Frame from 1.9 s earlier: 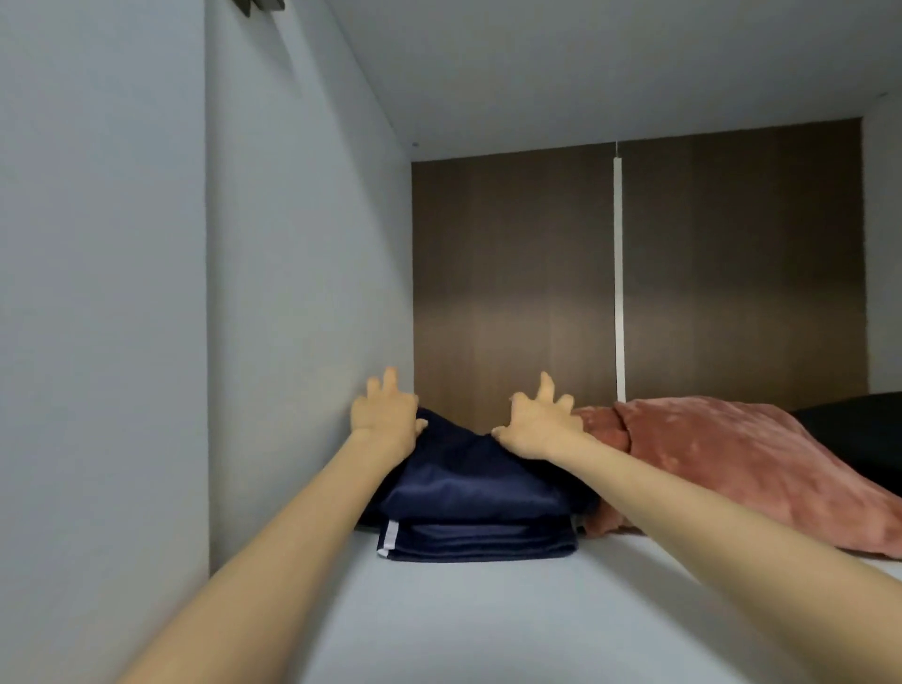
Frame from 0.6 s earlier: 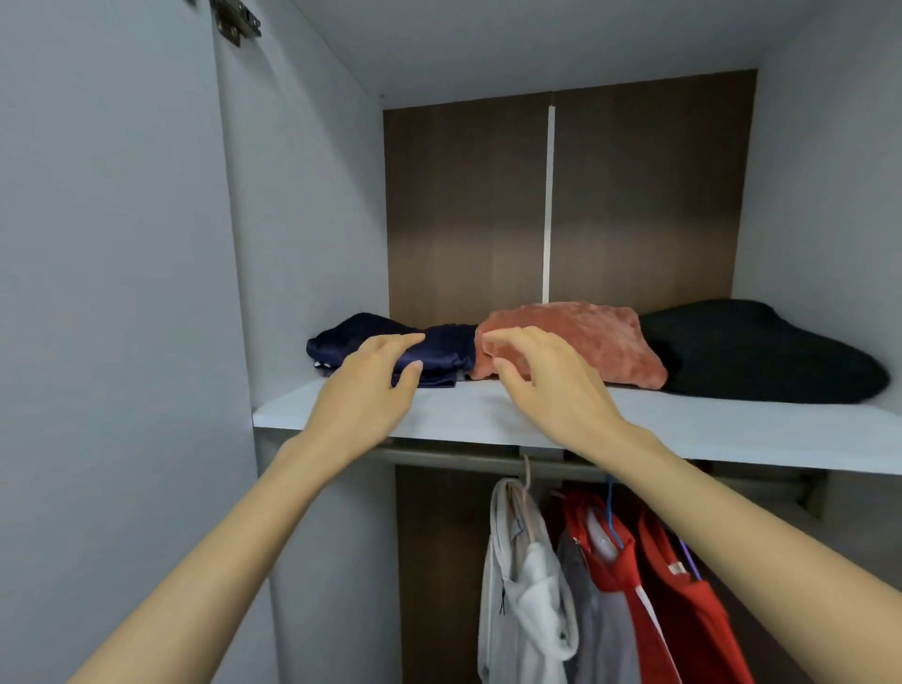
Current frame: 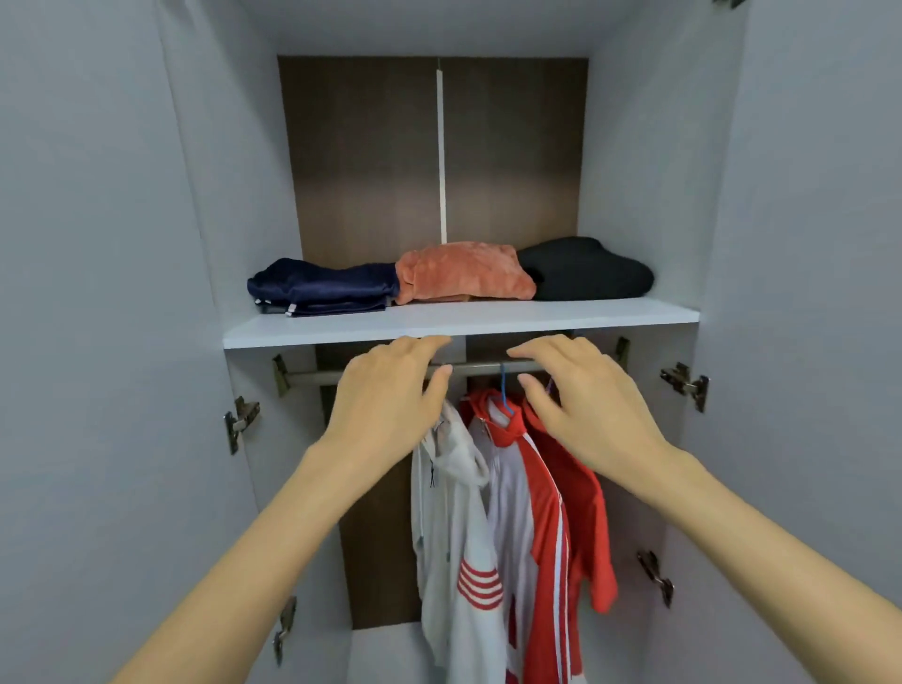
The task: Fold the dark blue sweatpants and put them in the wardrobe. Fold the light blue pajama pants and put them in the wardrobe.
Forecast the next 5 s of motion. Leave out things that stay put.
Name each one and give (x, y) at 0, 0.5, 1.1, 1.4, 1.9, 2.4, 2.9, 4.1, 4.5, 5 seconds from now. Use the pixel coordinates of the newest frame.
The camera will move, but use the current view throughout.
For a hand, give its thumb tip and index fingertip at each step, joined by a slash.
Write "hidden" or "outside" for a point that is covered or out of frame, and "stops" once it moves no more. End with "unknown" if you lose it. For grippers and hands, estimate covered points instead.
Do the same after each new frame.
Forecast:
left hand: (449, 360)/(448, 323) (686, 575)/(687, 508) unknown
right hand: (525, 377)/(513, 353) (873, 681)/(834, 605) unknown

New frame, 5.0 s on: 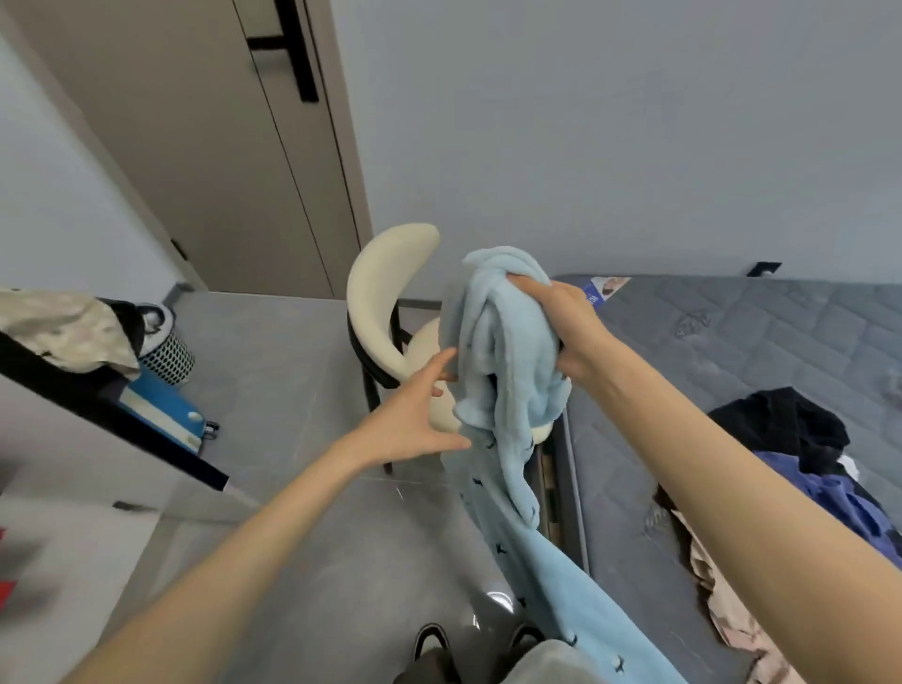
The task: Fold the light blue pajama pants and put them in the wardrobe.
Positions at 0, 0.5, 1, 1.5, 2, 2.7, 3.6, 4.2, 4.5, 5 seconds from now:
light blue pajama pants: (505, 395) (480, 425) (460, 413) (359, 368) (283, 427) outside outside outside outside outside
left hand: (481, 442)/(466, 346) (436, 369)/(416, 385) (398, 284)/(386, 294) (310, 295)/(293, 281) (205, 235)/(193, 238) outside unknown
right hand: (501, 283)/(497, 290) (500, 310)/(501, 282) (457, 364)/(451, 346) (359, 304)/(356, 284) (335, 367)/(312, 338) (163, 404)/(188, 392) outside outside outside outside

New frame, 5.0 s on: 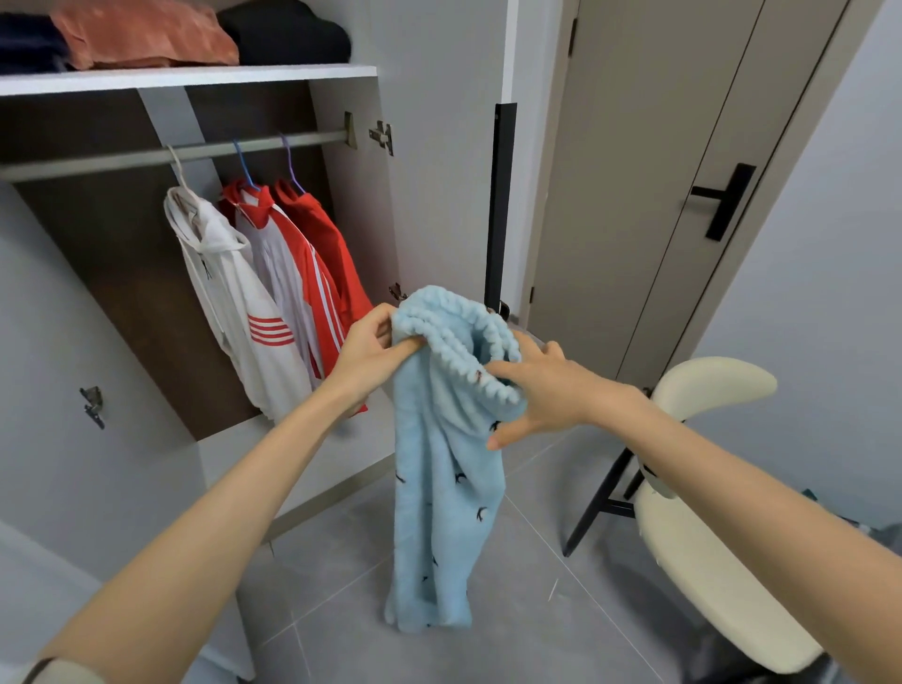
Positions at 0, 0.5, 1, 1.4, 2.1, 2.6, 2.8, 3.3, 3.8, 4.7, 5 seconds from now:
light blue pajama pants: (448, 458) (463, 456) (585, 526) (719, 565) (901, 491) (873, 443) (863, 444) (833, 478) (781, 528) (770, 536) (779, 527)
left hand: (425, 335)/(416, 331) (427, 335)/(417, 329) (537, 377)/(534, 363) (692, 425)/(681, 390) (873, 362)/(876, 347) (876, 346)/(872, 332) (870, 358)/(869, 346) (825, 422)/(824, 410) (753, 482)/(726, 481) (759, 470)/(745, 476) (758, 457)/(761, 448)
right hand: (487, 447)/(479, 385) (525, 351)/(562, 330) (638, 430)/(673, 415) (833, 463)/(844, 442) outside outside outside outside (837, 550)/(854, 547) (793, 498)/(804, 487) (813, 516)/(824, 513)

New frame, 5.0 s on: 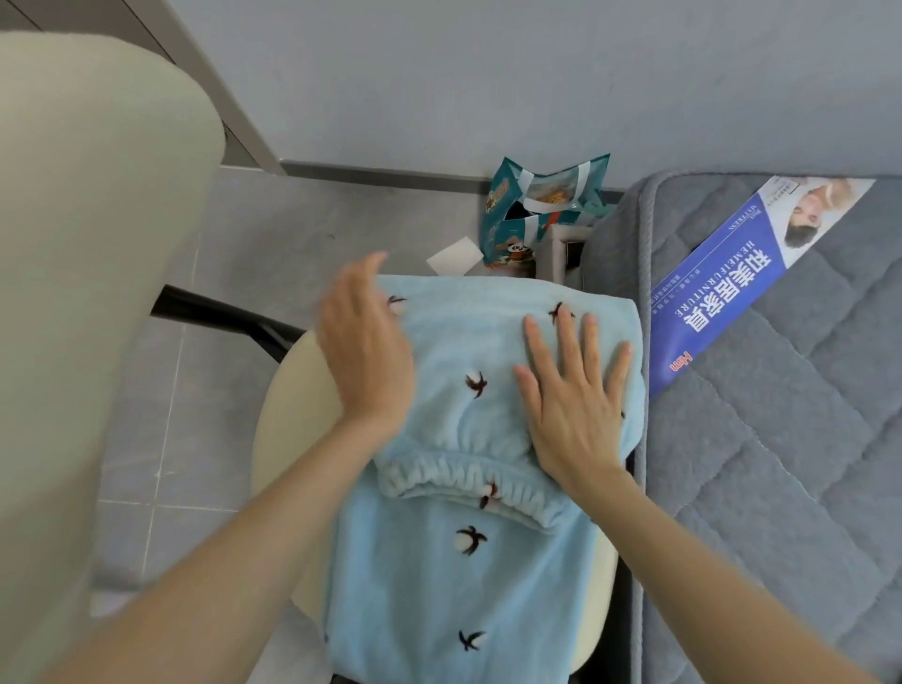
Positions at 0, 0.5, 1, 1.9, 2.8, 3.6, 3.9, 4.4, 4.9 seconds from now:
light blue pajama pants: (479, 465) (487, 449) (484, 443) (473, 457) (454, 523) (464, 499) (467, 495) (491, 464) (484, 553)
left hand: (373, 297)/(369, 258) (461, 315)/(449, 270) (427, 342)/(423, 304) (342, 370)/(378, 336) (438, 414)/(436, 351) (417, 399)/(433, 336) (417, 384)/(420, 338) (383, 376)/(424, 334) (439, 581)/(416, 565)
right hand: (522, 362)/(537, 313) (541, 328)/(551, 285) (560, 353)/(549, 299) (641, 373)/(608, 315) (484, 435)/(504, 372) (526, 429)/(517, 345) (535, 403)/(530, 338) (635, 379)/(612, 310) (519, 642)/(519, 590)

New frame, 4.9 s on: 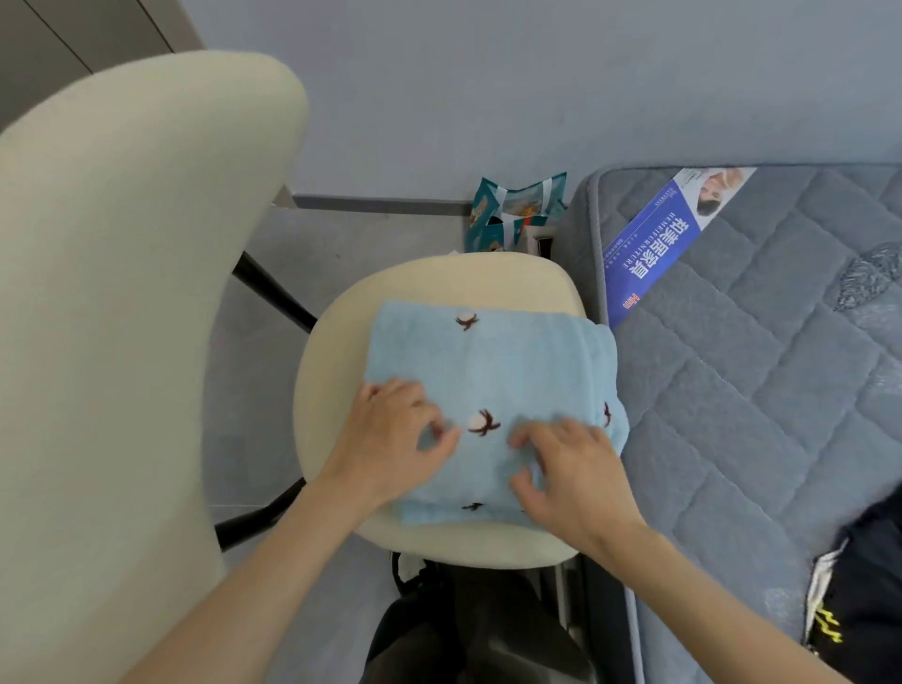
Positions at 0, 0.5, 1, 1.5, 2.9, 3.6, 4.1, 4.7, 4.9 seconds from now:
left hand: (459, 428)/(441, 424) (463, 362)/(433, 324) (457, 374)/(393, 333) (444, 372)/(375, 338) unknown
right hand: (521, 469)/(519, 438) (492, 380)/(528, 332) (488, 388)/(567, 333) (490, 384)/(559, 315) unknown

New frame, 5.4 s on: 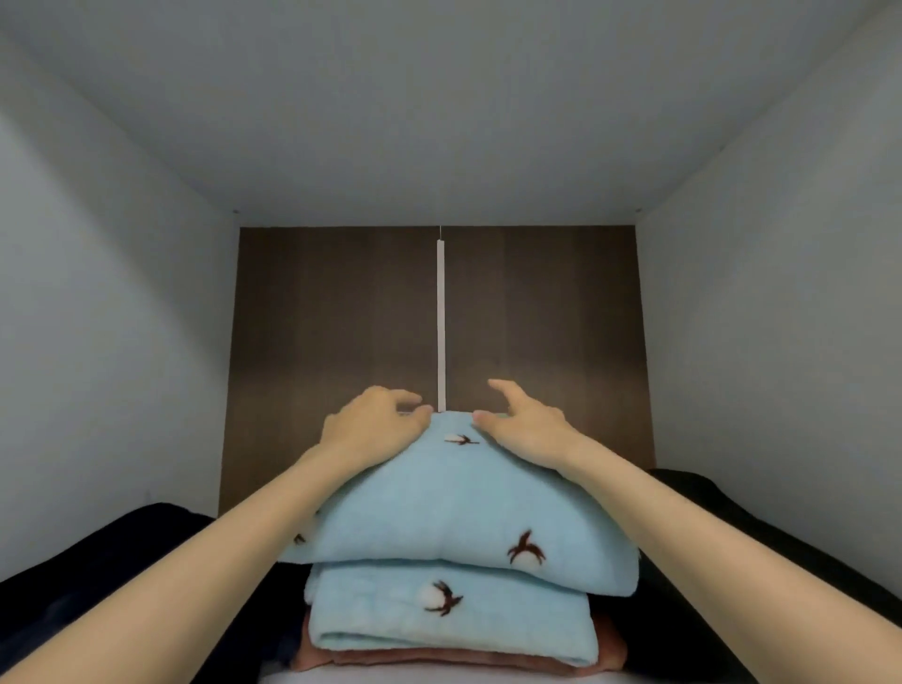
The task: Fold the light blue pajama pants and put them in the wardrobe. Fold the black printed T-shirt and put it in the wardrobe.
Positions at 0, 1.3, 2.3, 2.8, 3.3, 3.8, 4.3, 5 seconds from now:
light blue pajama pants: (458, 529) (436, 551) (436, 551) hidden hidden hidden hidden hidden
left hand: (428, 404)/(422, 398) (301, 666)/(347, 504) unknown
right hand: (474, 411)/(491, 378) outside/(618, 659) unknown

